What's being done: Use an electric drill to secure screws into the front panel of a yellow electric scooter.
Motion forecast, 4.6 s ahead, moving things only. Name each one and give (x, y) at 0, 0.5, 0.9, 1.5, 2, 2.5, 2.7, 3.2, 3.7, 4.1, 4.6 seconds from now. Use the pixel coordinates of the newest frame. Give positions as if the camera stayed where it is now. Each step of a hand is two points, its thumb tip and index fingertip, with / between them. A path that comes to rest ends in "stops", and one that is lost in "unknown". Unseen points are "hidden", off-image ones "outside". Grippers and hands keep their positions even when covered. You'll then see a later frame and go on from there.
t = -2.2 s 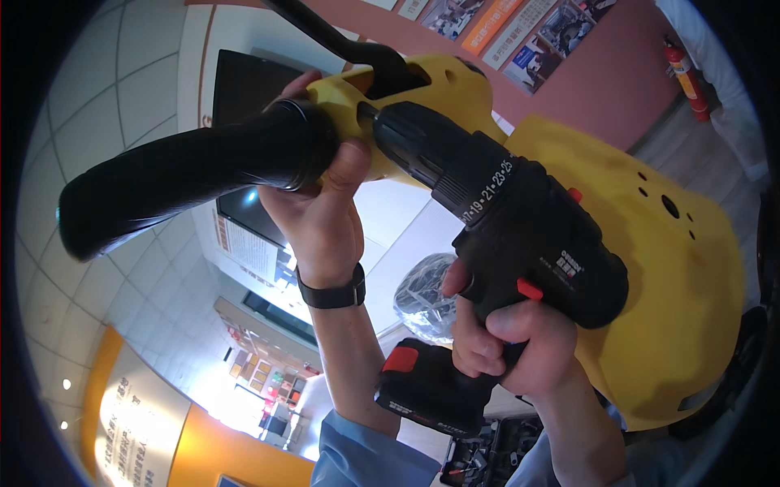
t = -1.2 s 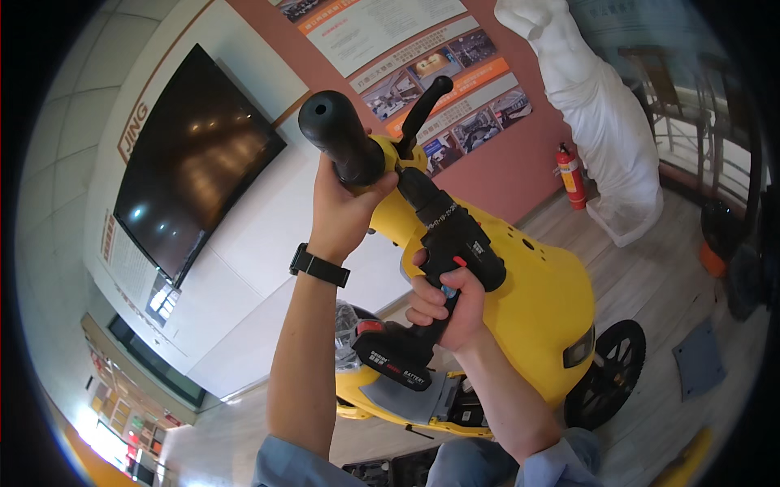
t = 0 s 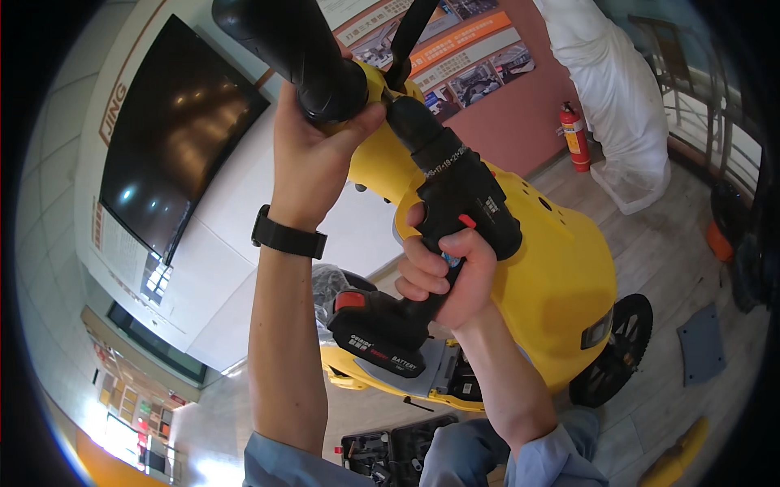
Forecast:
black cordless drill: (463, 201) (497, 242) (619, 413) (691, 411) (691, 409) (678, 415) (678, 413) (662, 410) (628, 432) (647, 418) (628, 413)
left hand: (380, 113)/(346, 63) (340, 162)/(295, 114) (410, 441)/(413, 444) outside outside outside outside (436, 463)/(432, 464) (479, 387)/(474, 384) (547, 386)/(533, 378) (537, 394)/(532, 386)
right hand: (450, 240)/(415, 217) (497, 281)/(461, 256) (624, 452)/(604, 453) (701, 427)/(696, 415) (703, 421)/(697, 408) (685, 442)/(678, 438) (682, 451)/(675, 445) (672, 441)/(661, 438) (632, 456)/(609, 447) (655, 447)/(641, 444) (642, 440)/(626, 441)

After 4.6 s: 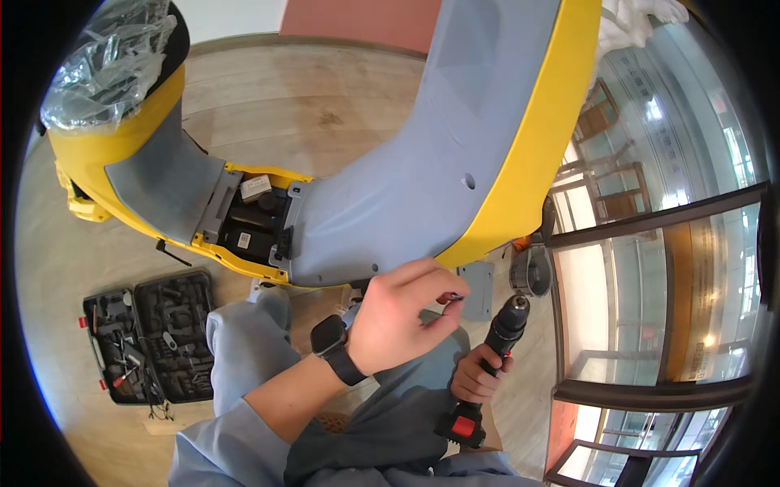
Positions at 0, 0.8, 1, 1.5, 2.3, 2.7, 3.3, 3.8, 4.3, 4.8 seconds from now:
black cordless drill: (501, 340) (484, 342) (483, 342) (482, 341) (479, 347) (477, 346) (478, 346) (479, 344) (481, 341) (600, 265)
small dark screw: (456, 297) (450, 288) (448, 289) (448, 293) (424, 281) (424, 277) (428, 284) (432, 281) (439, 267) (628, 158)
left hand: (454, 302)/(462, 293) (444, 300)/(450, 282) (438, 299)/(445, 280) (438, 295)/(450, 284) (413, 280)/(417, 277) (417, 274)/(424, 254) (421, 278)/(427, 258) (420, 277)/(426, 254) (367, 218)/(371, 234) (336, 205)/(339, 230)
right hand: (515, 369)/(507, 367) (486, 376)/(456, 367) (483, 376)/(454, 367) (482, 376)/(451, 368) (473, 379)/(439, 365) (473, 380)/(437, 366) (475, 380)/(438, 369) (476, 379)/(440, 367) (478, 374)/(453, 364) (581, 303)/(578, 278)

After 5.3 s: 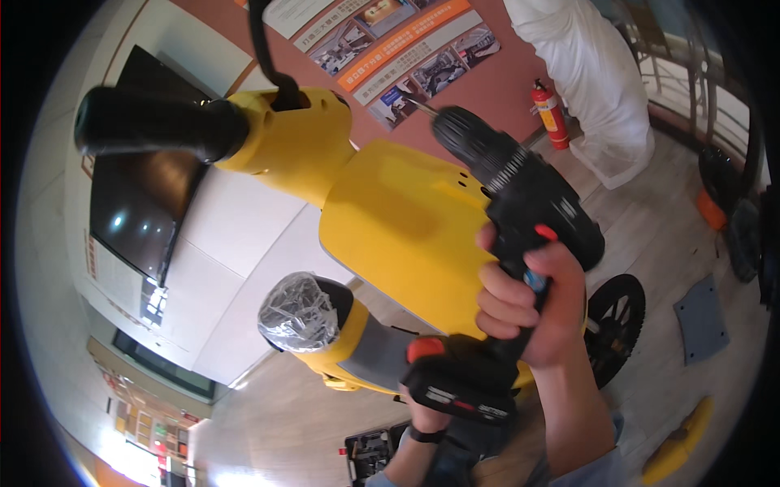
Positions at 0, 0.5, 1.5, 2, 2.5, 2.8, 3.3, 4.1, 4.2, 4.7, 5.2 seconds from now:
black cordless drill: (536, 209) (467, 178) (439, 176) (431, 176) (420, 173) (405, 187) (400, 184) (399, 184) (393, 185) (393, 193) (392, 191)
small dark screw: (408, 99) (356, 85) (346, 93) (339, 98) (335, 97) (328, 98) (323, 102) hidden hidden hidden hidden
left hand: (429, 367)/(429, 353) (278, 177)/(235, 139) (264, 176)/(242, 135) (274, 173)/(247, 131) (279, 173)/(245, 126) (276, 175)/(248, 129) (280, 177)/(261, 137) (303, 177)/(280, 136) (300, 179)/(277, 137) (280, 175)/(251, 126) (266, 166)/(245, 133)
right hand: (530, 250)/(480, 238) (447, 208)/(400, 204) (418, 208)/(370, 206) (411, 207)/(369, 204) (396, 203)/(356, 199) (384, 214)/(344, 205) (384, 215)/(341, 203) (394, 217)/(364, 203) (389, 222)/(361, 205) (360, 229)/(335, 212) (358, 225)/(326, 208)

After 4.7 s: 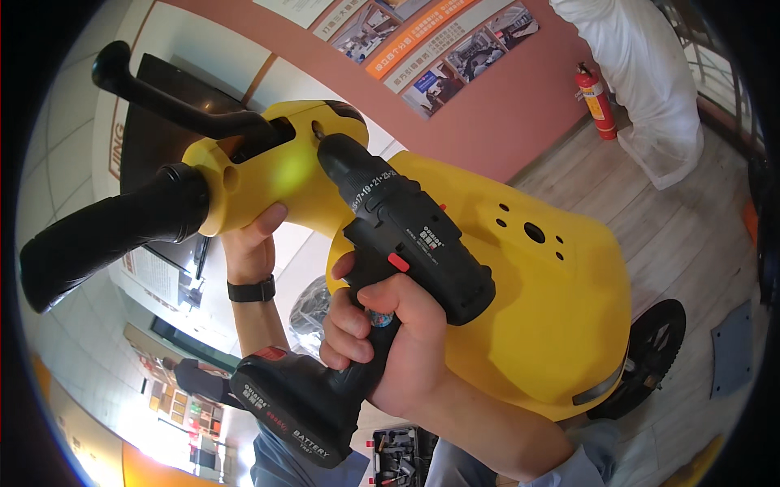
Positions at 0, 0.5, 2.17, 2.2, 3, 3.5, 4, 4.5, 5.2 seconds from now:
black cordless drill: (412, 243) (412, 238) (455, 218) (452, 219) (428, 241) (425, 246) (435, 233) (427, 253) (418, 251)
left hand: (288, 207)/(252, 151) (271, 200)/(250, 156) (247, 229)/(236, 184) (248, 229)/(238, 184) (244, 234)/(231, 196) stops
right hand: (371, 291)/(343, 267) (367, 287)/(334, 259) (479, 189)/(466, 157) (479, 190)/(466, 158) (470, 212)/(458, 178) (467, 219)/(464, 185) (459, 213)/(454, 172) (476, 228)/(467, 189) (468, 213)/(464, 192)

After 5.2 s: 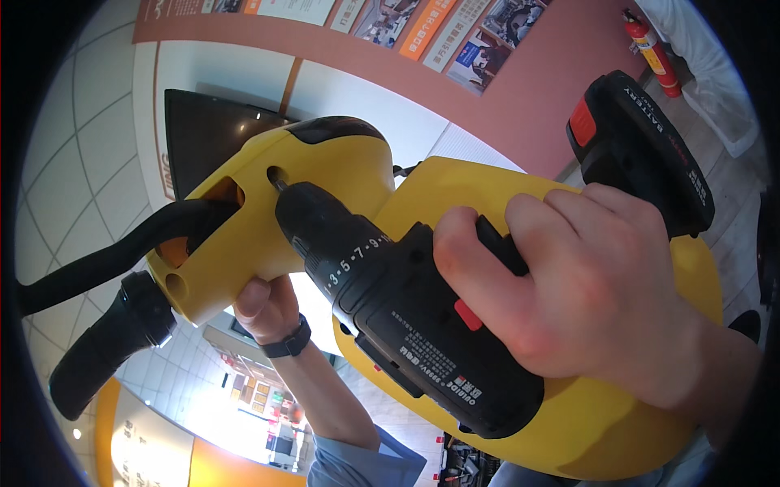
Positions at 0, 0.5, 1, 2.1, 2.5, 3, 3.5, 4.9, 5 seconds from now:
black cordless drill: (429, 323) (431, 316) (444, 306) hidden hidden hidden hidden (613, 450) (586, 396)
left hand: (256, 286)/(243, 247) (254, 284)/(240, 248) (254, 285)/(240, 248) (314, 276)/(264, 235) outside unknown
right hand: (503, 258)/(492, 232) (505, 255)/(493, 234) (495, 245)/(466, 208) unknown

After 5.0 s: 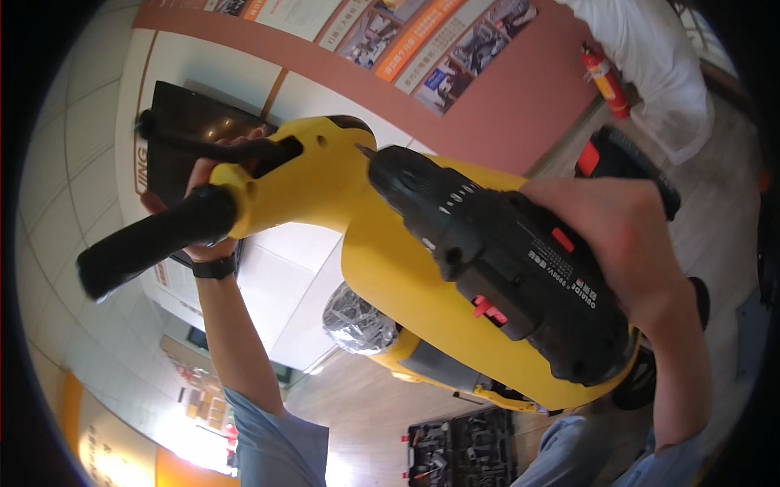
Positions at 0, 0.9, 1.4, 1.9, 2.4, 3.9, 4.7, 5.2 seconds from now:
black cordless drill: (518, 262) (459, 222) (435, 213) (423, 221) (464, 166) (415, 234) stops
left hand: (145, 202)/(229, 143) (177, 157)/(263, 136) (178, 167)/(258, 146) (186, 161)/(253, 140) (249, 167)/(273, 138) (185, 176)/(247, 146) (196, 188)/(246, 152) (200, 191)/(247, 149)
right hand: (536, 255)/(536, 200) (484, 207)/(475, 168) (449, 197)/(438, 158) (458, 190)/(437, 166) (471, 183)/(493, 140) (449, 210)/(442, 172) (457, 209)/(448, 185) (460, 205)/(447, 180)

